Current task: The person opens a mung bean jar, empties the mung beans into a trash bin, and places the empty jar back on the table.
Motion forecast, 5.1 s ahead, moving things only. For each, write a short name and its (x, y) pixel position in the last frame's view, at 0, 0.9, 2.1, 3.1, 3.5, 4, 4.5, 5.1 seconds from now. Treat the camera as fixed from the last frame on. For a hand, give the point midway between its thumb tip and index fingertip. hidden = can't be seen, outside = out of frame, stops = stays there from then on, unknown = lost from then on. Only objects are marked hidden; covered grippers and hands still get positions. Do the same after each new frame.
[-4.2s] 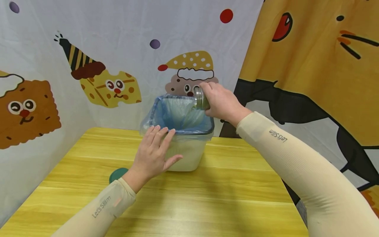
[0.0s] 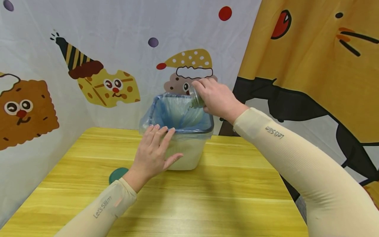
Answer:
small clear jar: (200, 94) (198, 94) (193, 94) (199, 92) (224, 100) (244, 129) (246, 145) (248, 154)
right hand: (199, 96) (198, 93) (191, 92) (200, 92) (221, 99) (243, 126) (246, 143) (247, 152)

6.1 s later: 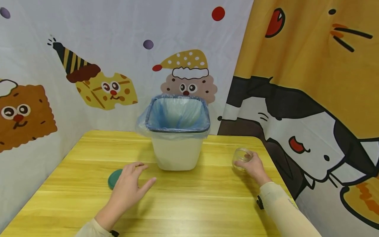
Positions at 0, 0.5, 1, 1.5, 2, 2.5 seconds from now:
small clear jar: (242, 159) (242, 159) (241, 160) (238, 160) (226, 154) (220, 150)
left hand: (152, 174) (154, 179) (155, 183) (156, 186) (157, 188) (161, 192)
right hand: (243, 157) (242, 158) (242, 159) (239, 159) (227, 153) (221, 149)

